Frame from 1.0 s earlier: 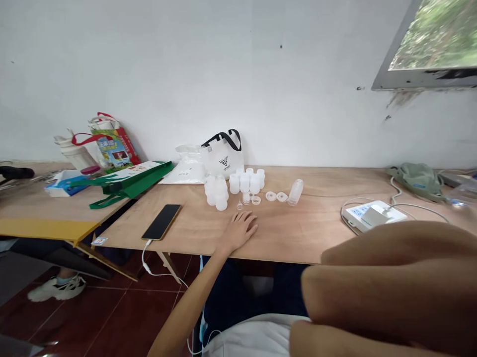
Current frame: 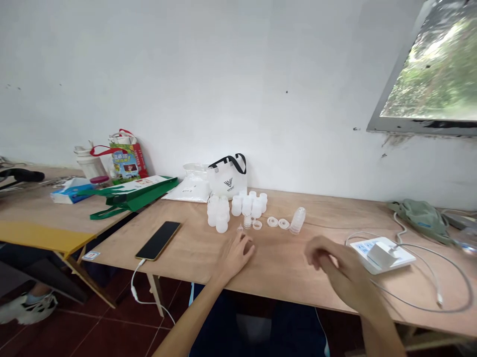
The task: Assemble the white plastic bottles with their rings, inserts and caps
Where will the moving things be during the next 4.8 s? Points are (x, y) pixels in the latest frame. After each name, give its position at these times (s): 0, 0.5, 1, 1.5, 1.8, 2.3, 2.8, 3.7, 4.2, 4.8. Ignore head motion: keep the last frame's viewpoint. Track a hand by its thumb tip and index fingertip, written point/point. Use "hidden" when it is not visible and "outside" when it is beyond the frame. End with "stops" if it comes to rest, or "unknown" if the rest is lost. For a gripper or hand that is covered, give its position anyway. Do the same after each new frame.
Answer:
white plastic screw ring: hidden hidden hidden hidden hidden hidden (272, 220) (261, 253) (262, 251) (270, 254)
white plastic screw ring: hidden hidden hidden hidden hidden hidden hidden (269, 238) (279, 235) (279, 235)
clear silicone nipple insert: (240, 226) hidden hidden hidden (241, 234) (242, 234) (242, 239) (241, 245) stops
left hand: (252, 247)/(253, 244) (242, 234)/(245, 230) (244, 223)/(242, 220) (245, 213)/(242, 213) (240, 240)/(239, 237) (247, 236)/(244, 224) (248, 244)/(249, 239) (253, 199)/(261, 197) (261, 244)/(267, 243) (265, 257)/(272, 257)
right hand: (311, 255)/(301, 258) (283, 254)/(277, 253) (281, 252)/(276, 254) (280, 253)/(275, 254) (280, 252)/(275, 254) (279, 246)/(272, 243) (272, 232)/(261, 220) (271, 251)/(266, 252) (269, 208)/(258, 198) (265, 192)/(266, 194)

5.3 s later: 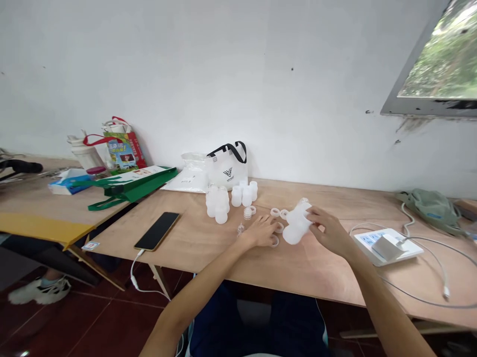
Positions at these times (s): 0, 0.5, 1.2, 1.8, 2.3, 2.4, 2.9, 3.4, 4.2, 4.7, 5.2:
white plastic screw ring: (274, 241) (260, 244) stops
white plastic screw ring: (279, 227) (261, 233) stops
white plastic bottle: (294, 230) (279, 240) stops
white plastic bottle: (297, 213) (275, 226) stops
clear plastic dome cap: hidden hidden hidden (303, 206) (299, 218) (294, 232) (292, 247) stops
left hand: (274, 239)/(279, 231) (259, 240)/(259, 238) (233, 232)/(237, 224) (235, 238)/(244, 228) (234, 233)/(242, 232) (235, 233)/(242, 233) stops
right hand: (312, 225)/(306, 230) (291, 236)/(283, 241) (294, 234)/(279, 236) (297, 209)/(307, 198) (295, 224)/(302, 213) (289, 234)/(293, 225) (288, 252)/(295, 242) (297, 241)/(290, 232) stops

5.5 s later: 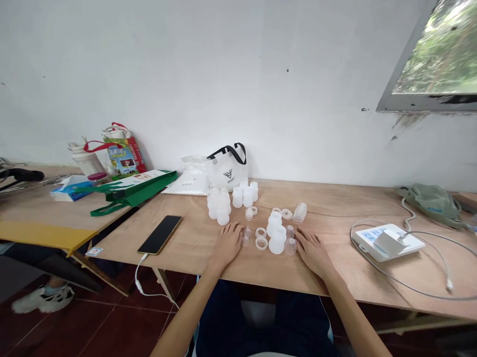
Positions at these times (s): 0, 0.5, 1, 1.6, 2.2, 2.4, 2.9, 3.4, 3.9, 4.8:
clear silicone nipple insert: (246, 240) (246, 240) (246, 240) (244, 240) (248, 236) (246, 233) (246, 241) (252, 243) (256, 242) (258, 242)
left hand: (240, 233)/(244, 230) (240, 233)/(245, 230) (236, 231)/(244, 225) (245, 242)/(248, 243) (248, 235)/(252, 236) (248, 231)/(248, 233) (252, 241)/(250, 239) (259, 242)/(255, 242) (261, 239)/(255, 249) (267, 244)/(262, 251)
right hand: (297, 241)/(292, 233) (296, 241)/(292, 232) (297, 241)/(291, 231) (305, 232)/(302, 225) (269, 251)/(267, 249) (265, 251)/(262, 248) (257, 249)/(257, 237) stops

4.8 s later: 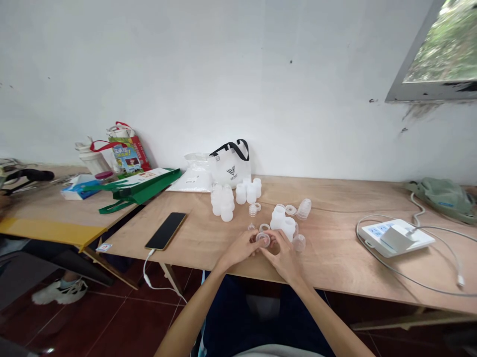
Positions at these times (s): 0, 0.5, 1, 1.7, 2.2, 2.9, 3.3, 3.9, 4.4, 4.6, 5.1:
left hand: (271, 239)/(266, 247) (268, 243)/(262, 249) (266, 241)/(261, 250) (269, 242)/(262, 249) (265, 231)/(259, 242) (266, 231)/(265, 236) (268, 231)/(264, 235) (264, 237)/(255, 236) (266, 236)/(256, 236) (267, 232)/(261, 234) (262, 230)/(261, 234)
right hand: (262, 244)/(262, 236) (259, 248)/(257, 241) (258, 248)/(257, 239) (260, 247)/(257, 240) (261, 242)/(263, 237) (265, 240)/(261, 233) (266, 238)/(263, 233) (263, 245)/(257, 241) (263, 244)/(256, 239) (267, 236)/(265, 232) (263, 241)/(262, 237)

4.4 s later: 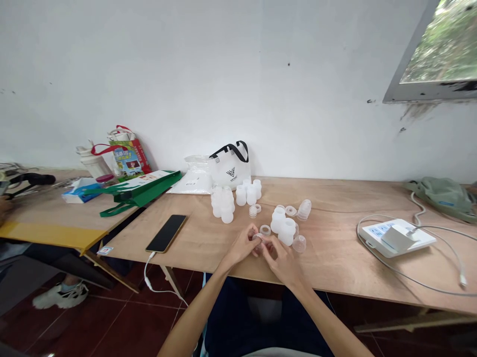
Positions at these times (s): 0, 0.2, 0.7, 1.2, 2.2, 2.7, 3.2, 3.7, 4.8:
white plastic screw ring: (259, 237) (264, 234) (262, 237) (265, 232) (262, 235) (264, 230) (264, 232) (267, 229) (255, 220)
clear silicone nipple insert: (259, 236) (264, 233) (262, 236) (265, 231) (262, 234) (264, 229) (264, 231) (267, 229) (254, 215)
left hand: (267, 237)/(257, 237) (267, 233)/(261, 235) (263, 231)/(261, 236) (265, 230)/(265, 230) (265, 230)/(264, 230) (263, 229)/(266, 224) (266, 230)/(265, 228) (266, 232)/(269, 223) (257, 228)/(252, 209)
right hand: (263, 245)/(257, 241) (268, 238)/(266, 233) (264, 242)/(262, 238) (265, 238)/(266, 230) (264, 240)/(266, 240) (266, 236)/(267, 227) (265, 238)/(267, 230) (270, 236)/(272, 232) (288, 227)/(291, 218)

